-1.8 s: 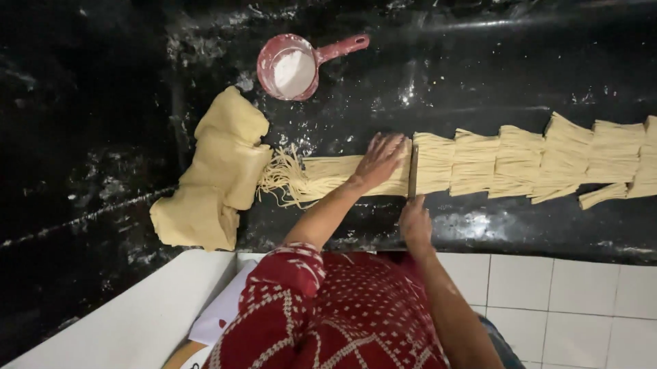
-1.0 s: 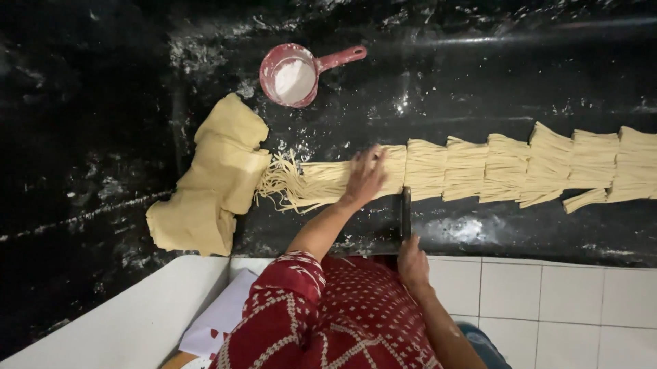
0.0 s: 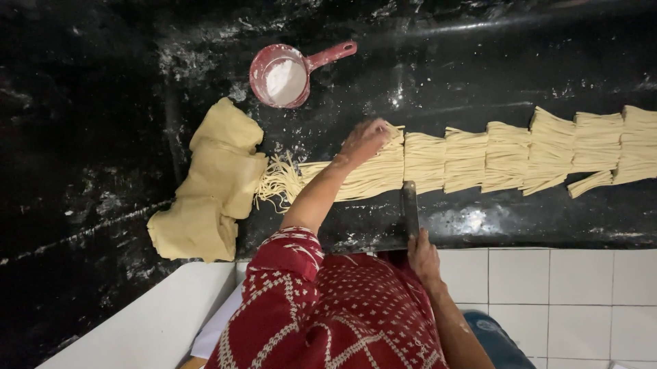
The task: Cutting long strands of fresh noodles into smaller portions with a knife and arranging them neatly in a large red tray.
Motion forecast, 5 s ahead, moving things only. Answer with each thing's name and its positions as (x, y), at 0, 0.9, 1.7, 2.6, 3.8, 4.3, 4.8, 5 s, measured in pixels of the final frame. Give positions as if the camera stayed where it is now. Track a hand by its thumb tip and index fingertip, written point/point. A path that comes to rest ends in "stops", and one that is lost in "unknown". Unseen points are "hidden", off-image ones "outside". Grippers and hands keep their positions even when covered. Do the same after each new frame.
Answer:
steel cleaver: (412, 213) (412, 213) (413, 213) (412, 213) (458, 219) (550, 219) (497, 198) (475, 194)
small handful of noodle offcuts: (391, 136) (395, 137) (394, 130) (396, 122) (426, 98) outside hidden hidden
left hand: (390, 143)/(390, 135) (397, 154)/(396, 151) (392, 140)/(391, 139) (390, 126)/(395, 114) (428, 77)/(432, 90) outside (400, 128)/(388, 118) (404, 144)/(401, 131)
right hand: (407, 239)/(417, 232) (406, 238)/(417, 230) (408, 236)/(416, 231) (406, 236)/(415, 228) (464, 242)/(459, 235) (554, 244)/(546, 239) (504, 224)/(502, 211) (472, 221)/(473, 214)

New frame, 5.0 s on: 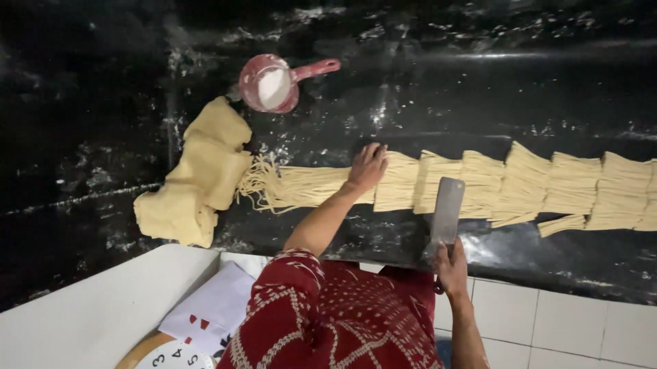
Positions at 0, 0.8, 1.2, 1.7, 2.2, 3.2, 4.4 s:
steel cleaver: (447, 217) (358, 195) (342, 193) (343, 190) (347, 193) (342, 224) (305, 190)
left hand: (387, 159)/(386, 146) (339, 215)/(344, 167) (336, 209)/(335, 172) (334, 206)/(334, 175) (335, 206)/(336, 177) (334, 197)/(331, 175) (293, 208)/(287, 169)
right hand: (439, 243)/(443, 237) (351, 219)/(362, 216) (336, 219)/(345, 212) (334, 220)/(345, 210) (339, 223)/(355, 212) (333, 251)/(348, 242) (301, 217)/(311, 205)

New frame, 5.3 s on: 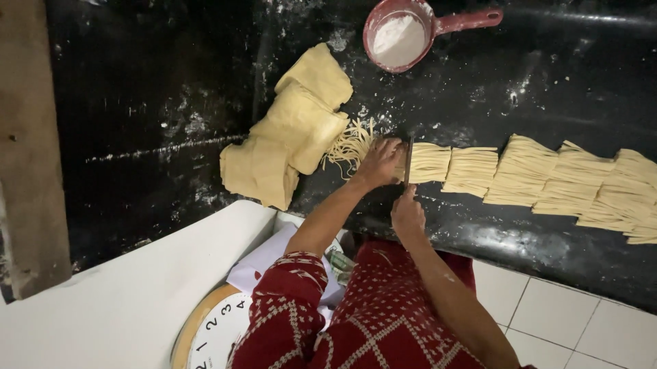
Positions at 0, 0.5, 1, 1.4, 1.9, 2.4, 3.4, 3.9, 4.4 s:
steel cleaver: (408, 167) (410, 155) (402, 176) (422, 185) (544, 239) (644, 285) outside outside outside
tangled bunch of noodle ends: (353, 146) (353, 146) (355, 146) (357, 147) (373, 134) (573, 79) outside outside hidden
left hand: (400, 182)/(401, 150) (400, 177)/(404, 149) (395, 155)/(394, 136) (386, 145)/(380, 127) (381, 101)/(362, 101) (583, 29)/(581, 55) outside outside outside
right hand: (398, 201)/(412, 188) (400, 182)/(417, 172) (396, 208)/(406, 199) (428, 220)/(438, 204) (549, 277)/(547, 270) outside outside outside outside

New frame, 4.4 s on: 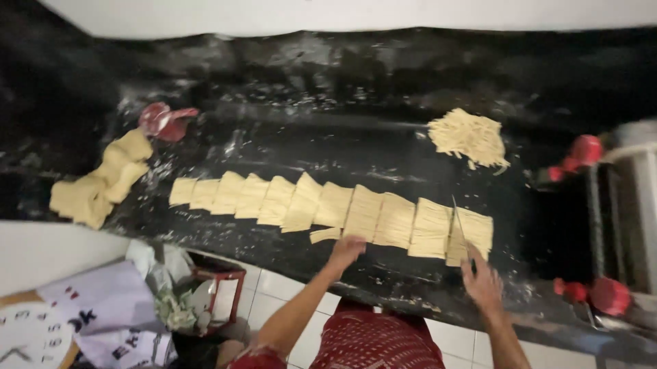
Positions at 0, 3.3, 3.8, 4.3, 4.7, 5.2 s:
steel cleaver: (461, 228) (375, 155) stops
large round red tray: hidden hidden (473, 283) (268, 203) (259, 210) (282, 211)
left hand: (363, 245)/(366, 247) (395, 272)/(399, 265) (321, 210)/(351, 205) (212, 244)/(209, 233) (205, 269)/(204, 255) (229, 273)/(226, 263)

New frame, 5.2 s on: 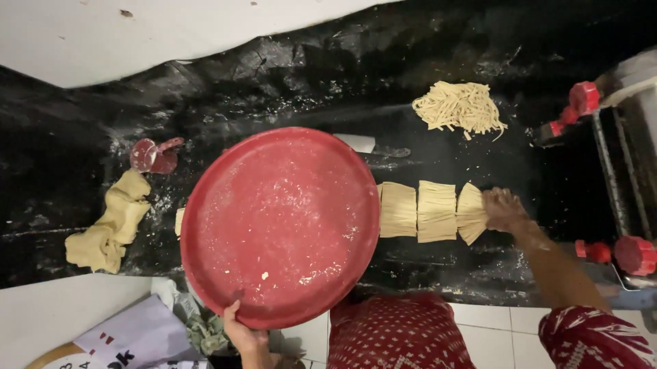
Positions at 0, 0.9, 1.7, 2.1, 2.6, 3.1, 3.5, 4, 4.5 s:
large round red tray: (280, 228) (295, 217) (297, 213) (315, 196) (313, 193) (320, 192) (312, 187) (254, 209) (257, 221)
cut noodle portion: (472, 213) (478, 223) (480, 220) (423, 215) (290, 256) (279, 262) (281, 256) (259, 275) (259, 275)
left hand: (238, 301)/(234, 291) (243, 282)/(241, 268) (246, 277)/(246, 268) (268, 263)/(265, 258) (267, 251)/(269, 249) (263, 252)/(264, 250) (254, 252)/(253, 246) (219, 288)/(218, 272) (224, 304)/(221, 289)
right hand: (491, 224)/(484, 191) (485, 237)/(495, 216) (500, 235)/(503, 237) (474, 228)/(457, 205) (333, 274)/(325, 230) (312, 257)/(322, 236) (314, 238)/(317, 221) (434, 228)/(431, 184) (445, 224)/(443, 196)

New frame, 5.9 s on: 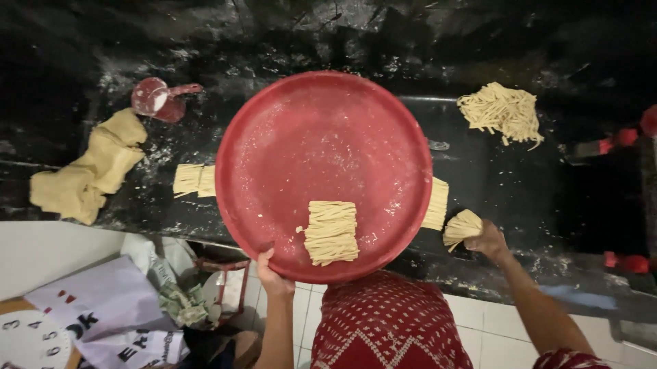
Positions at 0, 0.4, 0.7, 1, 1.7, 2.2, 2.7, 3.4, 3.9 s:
large round red tray: (323, 176) (334, 177) (357, 169) (357, 177) (354, 179) (355, 176) (353, 178) (305, 172) (277, 186)
cut noodle portion: (463, 229) (475, 197) (343, 174) (348, 191) (349, 193) (347, 200) stops
left hand: (272, 245)/(270, 232) (287, 246)/(281, 233) (296, 237)/(294, 230) (297, 243)/(290, 238) (286, 243)/(281, 238) (287, 244)/(280, 238) (284, 241)/(280, 233) (254, 250)/(254, 238) (237, 272)/(230, 254)
right hand: (475, 226)/(476, 227) (500, 216)/(481, 190) (353, 202)/(348, 158) (356, 212)/(354, 177) (363, 190)/(360, 168) (340, 194)/(338, 188) (345, 187)/(338, 185) (442, 151)/(443, 138) (434, 231)/(436, 180)

